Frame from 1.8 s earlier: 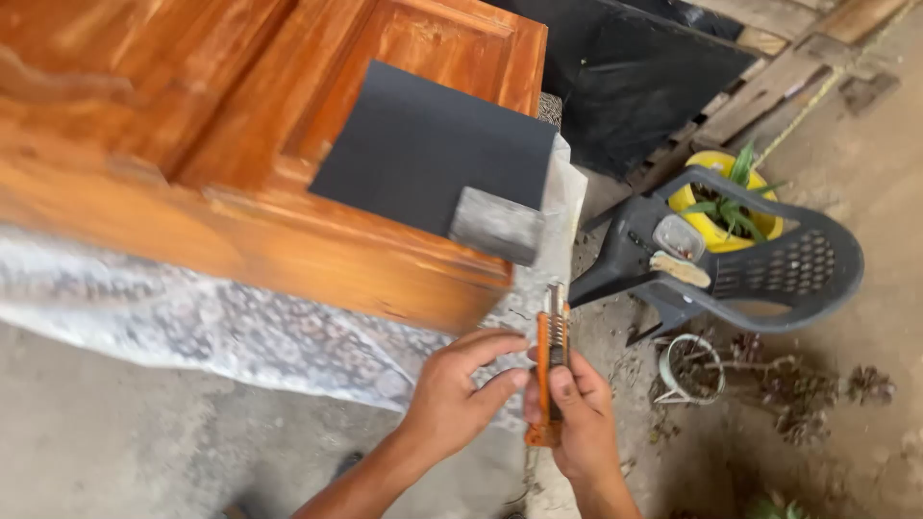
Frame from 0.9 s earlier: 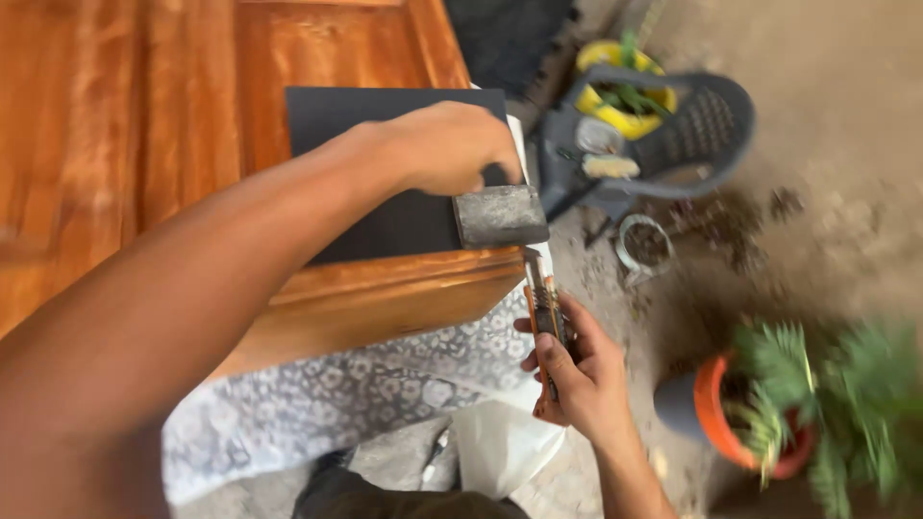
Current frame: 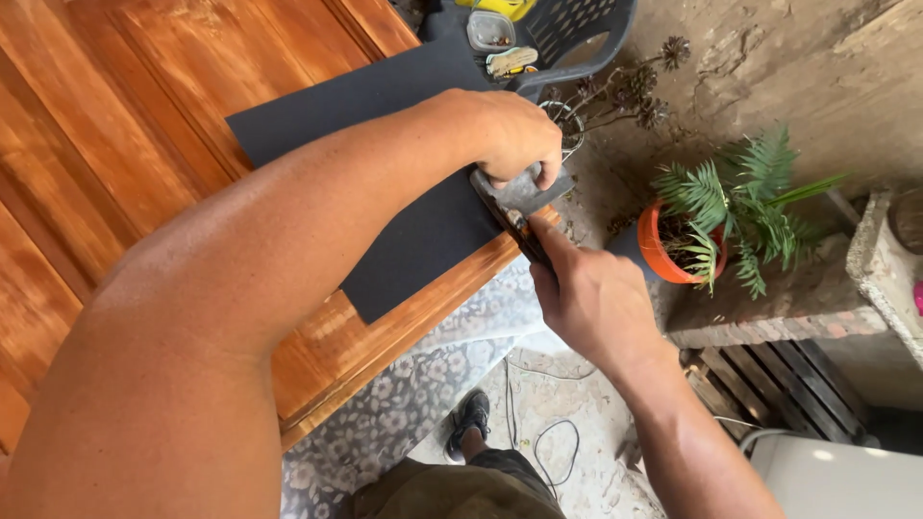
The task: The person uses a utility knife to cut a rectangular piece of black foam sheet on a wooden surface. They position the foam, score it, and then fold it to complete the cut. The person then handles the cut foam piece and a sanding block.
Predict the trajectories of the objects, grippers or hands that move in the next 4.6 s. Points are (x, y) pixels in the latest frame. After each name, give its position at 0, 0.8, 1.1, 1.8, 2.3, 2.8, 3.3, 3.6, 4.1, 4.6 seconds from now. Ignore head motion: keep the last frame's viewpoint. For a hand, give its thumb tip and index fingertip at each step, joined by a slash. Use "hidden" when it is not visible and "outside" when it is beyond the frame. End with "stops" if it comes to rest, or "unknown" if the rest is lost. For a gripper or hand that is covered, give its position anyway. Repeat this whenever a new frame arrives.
orange utility knife: (529, 245) (517, 220) (510, 216) (506, 213) (516, 223) (523, 235) (538, 248) (540, 252) (544, 260) (547, 267)
right hand: (542, 271)/(535, 221) (525, 244)/(528, 200) (516, 237)/(515, 199) (519, 228)/(518, 207) (520, 237)/(526, 217) (528, 250)/(526, 214) (545, 265)/(550, 237) (548, 270)/(559, 253) (551, 280)/(560, 256) (553, 286)/(560, 260)

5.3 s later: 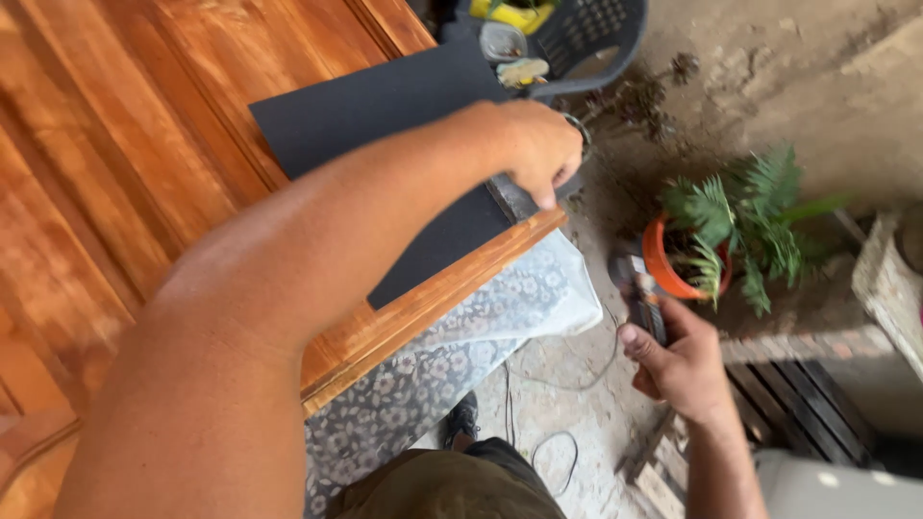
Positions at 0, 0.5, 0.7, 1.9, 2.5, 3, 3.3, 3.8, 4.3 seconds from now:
orange utility knife: (646, 314) (613, 223) (582, 203) (591, 230) (591, 236) (592, 230) (592, 232) (566, 225) (458, 267)
black rectangular sheet: (415, 161) (415, 161) (415, 161) (448, 212) (454, 220) (459, 208) (448, 191) (398, 173) (207, 275)
gray sanding block: (531, 190) (540, 184) (549, 171) (215, 391) (37, 448) (31, 494) (31, 494) outside outside
left hand: (549, 207)/(545, 193) (546, 217)/(564, 151) (550, 189)/(568, 105) (250, 433)/(152, 320) (102, 447)/outside (271, 362)/(208, 340) (274, 354)/(197, 313) (37, 485)/outside (47, 422)/(33, 374)
right hand: (626, 336)/(627, 310) (593, 207)/(588, 211) (575, 177)/(557, 187) (572, 230)/(575, 227) (572, 233)/(580, 222) (576, 232)/(575, 198) (573, 233)/(576, 201) (548, 229)/(547, 187) (428, 286)/(426, 238)

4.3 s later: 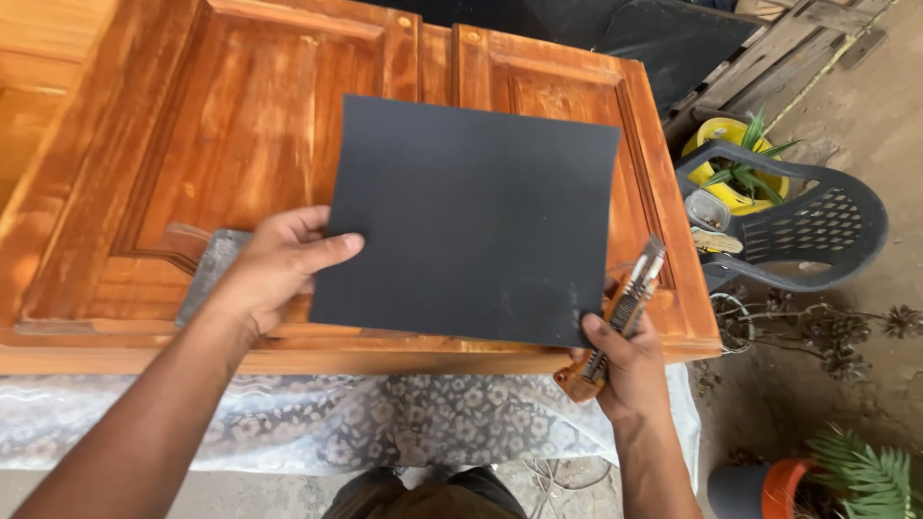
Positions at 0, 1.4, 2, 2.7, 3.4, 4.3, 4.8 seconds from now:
orange utility knife: (616, 323) (470, 348) (481, 346) (542, 324) (622, 218) (551, 57) (552, 45)
black rectangular sheet: (470, 222) (278, 167) (353, 229) (361, 229) (360, 235) (365, 227) (356, 220)
wooden cabinet door: (573, 187) (565, 176) (567, 165) (563, 174) stops
left hand: (367, 241)/(367, 217) (176, 193)/(176, 146) (289, 244)/(283, 197) (327, 252)/(289, 190) (309, 269)/(254, 193) (321, 277)/(287, 204) (318, 270)/(297, 209)
right hand: (587, 321)/(601, 290) (489, 330)/(444, 319) (497, 340)/(465, 320) (535, 352)/(533, 290) (605, 226)/(604, 214) (517, 44)/(523, 56) (522, 32)/(533, 36)

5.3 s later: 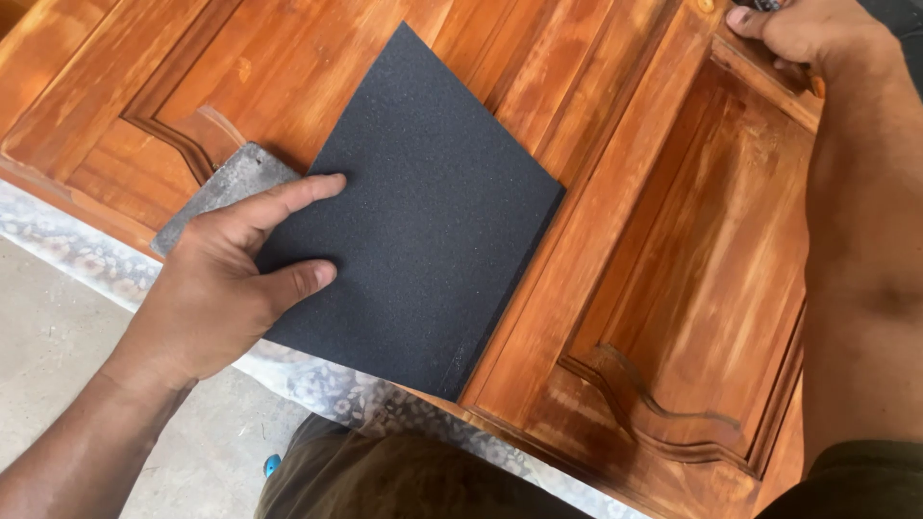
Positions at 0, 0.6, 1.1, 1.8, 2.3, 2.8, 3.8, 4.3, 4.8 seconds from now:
orange utility knife: (793, 50) (805, 63) (803, 59) (802, 32) (593, 215) (563, 228) (540, 275) (534, 288) (537, 286)
black rectangular sheet: (408, 223) (428, 225) (431, 228) (434, 225) (423, 233) stops
left hand: (331, 275)/(341, 183) (355, 278)/(369, 190) (363, 281)/(378, 191) (365, 279)/(383, 186) (322, 285)/(379, 236) (462, 443)/(477, 403) (459, 442)/(472, 405) (454, 445)/(472, 407) (457, 438)/(471, 409)
right hand: (728, 16)/(769, 35) (741, 13)/(770, 38) (736, 15)/(764, 31) (751, 15)/(787, 4) (624, 206)/(563, 210) (551, 252)/(524, 259) (521, 306)/(504, 306) (520, 318)/(501, 319) (515, 313)/(508, 319)

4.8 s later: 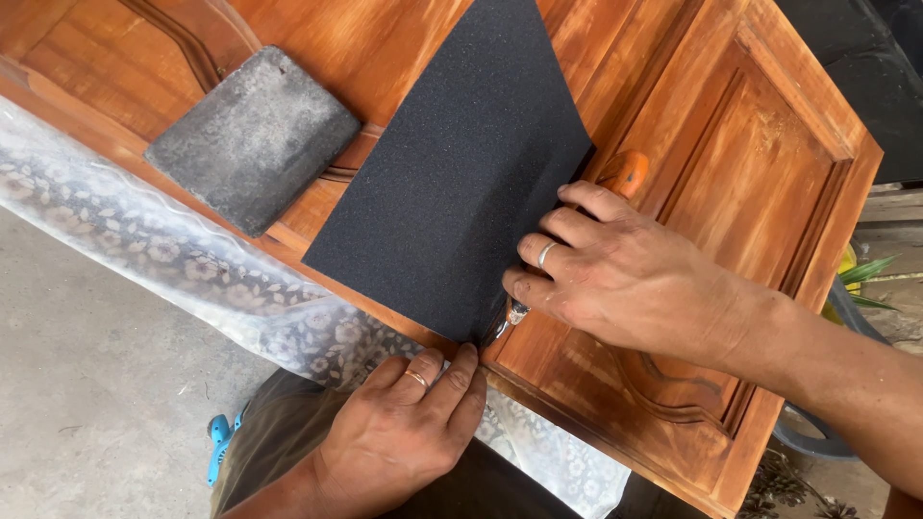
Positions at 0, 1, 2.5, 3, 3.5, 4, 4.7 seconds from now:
orange utility knife: (562, 248) (577, 223) (601, 152) (609, 137) (629, 114) (639, 97) (654, 71)
left hand: (468, 398)/(481, 369) (465, 401)/(467, 386) (461, 389)/(469, 376) (457, 385)/(465, 375) (454, 377)/(455, 387) stops
right hand: (539, 273)/(527, 280) (556, 240)/(540, 248) (604, 192)/(559, 182) (604, 171)/(564, 170) (633, 150)/(579, 144) (636, 125)/(597, 125) (651, 90)/(616, 92)

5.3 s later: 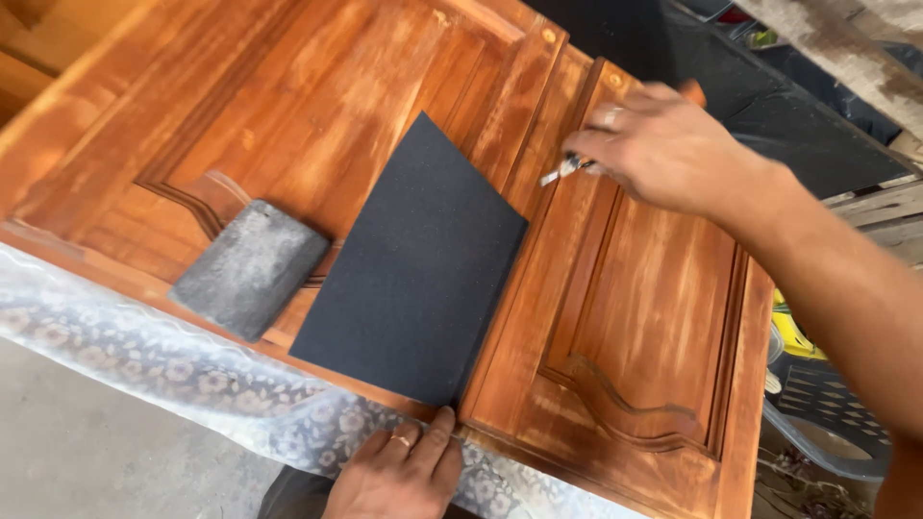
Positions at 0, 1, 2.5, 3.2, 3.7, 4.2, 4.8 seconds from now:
orange utility knife: (617, 138) (541, 281) (518, 277) (517, 269) (512, 281) (507, 290) (500, 308)
left hand: (446, 458)/(452, 444) (521, 209)/(527, 210) (526, 194)/(529, 205) stops
right hand: (588, 168)/(570, 146) (532, 306)/(559, 263) (523, 285)/(536, 246) (521, 284)/(532, 246) (517, 300)/(527, 260) (514, 307)/(522, 269) (503, 326)/(515, 289)

